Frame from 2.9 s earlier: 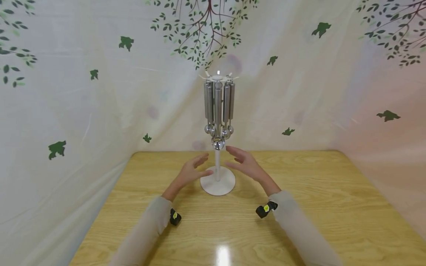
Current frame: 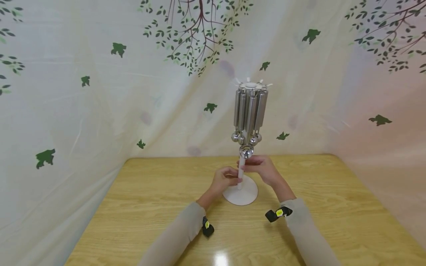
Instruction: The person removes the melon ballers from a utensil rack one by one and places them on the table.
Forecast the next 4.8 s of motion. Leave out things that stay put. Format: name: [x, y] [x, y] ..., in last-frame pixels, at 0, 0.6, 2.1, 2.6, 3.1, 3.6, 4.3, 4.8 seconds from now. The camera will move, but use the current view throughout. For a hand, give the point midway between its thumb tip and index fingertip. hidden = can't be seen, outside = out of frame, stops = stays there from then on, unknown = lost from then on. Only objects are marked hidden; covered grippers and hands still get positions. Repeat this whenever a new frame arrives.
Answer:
small steel melon baller: [236, 116] [236, 116] [237, 116] [236, 116] [235, 115] [232, 113] [220, 119] [205, 144]
left hand: [241, 177] [241, 177] [237, 112] [237, 111] [235, 112] [233, 109] [220, 115] [205, 139]

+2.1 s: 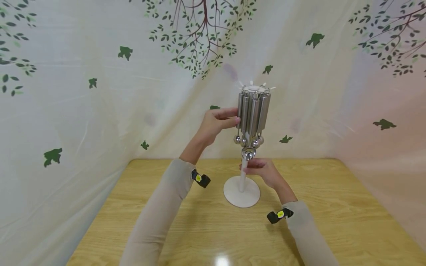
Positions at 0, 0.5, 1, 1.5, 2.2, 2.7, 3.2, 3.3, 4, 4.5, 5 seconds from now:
small steel melon baller: [240, 118] [239, 118] [237, 118] [235, 115] [223, 121] [208, 145] [202, 166] [201, 170] [198, 182] stops
left hand: [240, 114] [240, 114] [238, 115] [235, 112] [223, 117] [208, 141] [202, 160] [201, 164] [199, 176] stops

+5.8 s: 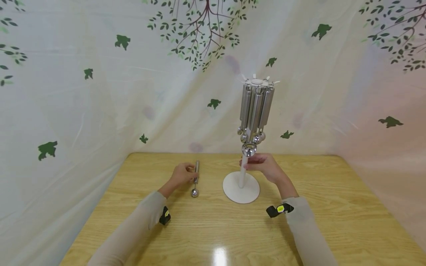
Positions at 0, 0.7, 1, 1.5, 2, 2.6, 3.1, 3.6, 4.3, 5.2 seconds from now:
small steel melon baller: [246, 115] [246, 115] [246, 115] [246, 115] [246, 115] [246, 115] [244, 114] [244, 113] [229, 126] [196, 154]
left hand: [197, 171] [200, 149] [209, 133] [237, 114] [247, 107] [247, 106] [247, 105] [248, 104] [232, 117] [197, 145]

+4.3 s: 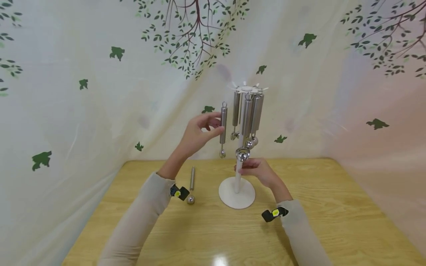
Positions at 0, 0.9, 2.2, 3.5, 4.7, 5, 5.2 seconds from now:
small steel melon baller: [223, 132] [190, 160] [182, 181] [184, 183] stops
left hand: [224, 122] [192, 151] [183, 170] [186, 174] stops

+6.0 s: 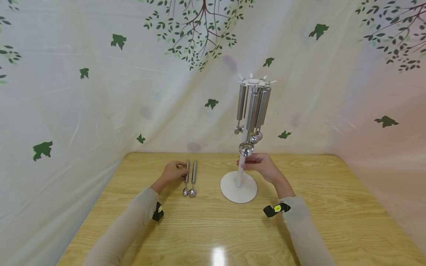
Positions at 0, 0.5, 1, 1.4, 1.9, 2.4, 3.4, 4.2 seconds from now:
left hand: [189, 169] [188, 167] [194, 147] [215, 130] [238, 117] [248, 111] [252, 113] [251, 114]

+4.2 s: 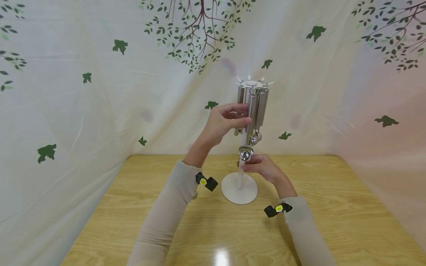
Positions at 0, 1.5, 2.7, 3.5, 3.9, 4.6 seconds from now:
large steel melon baller: [250, 124] [210, 144] [177, 176] [178, 176] stops
left hand: [250, 115] [210, 134] [178, 162] [179, 163] stops

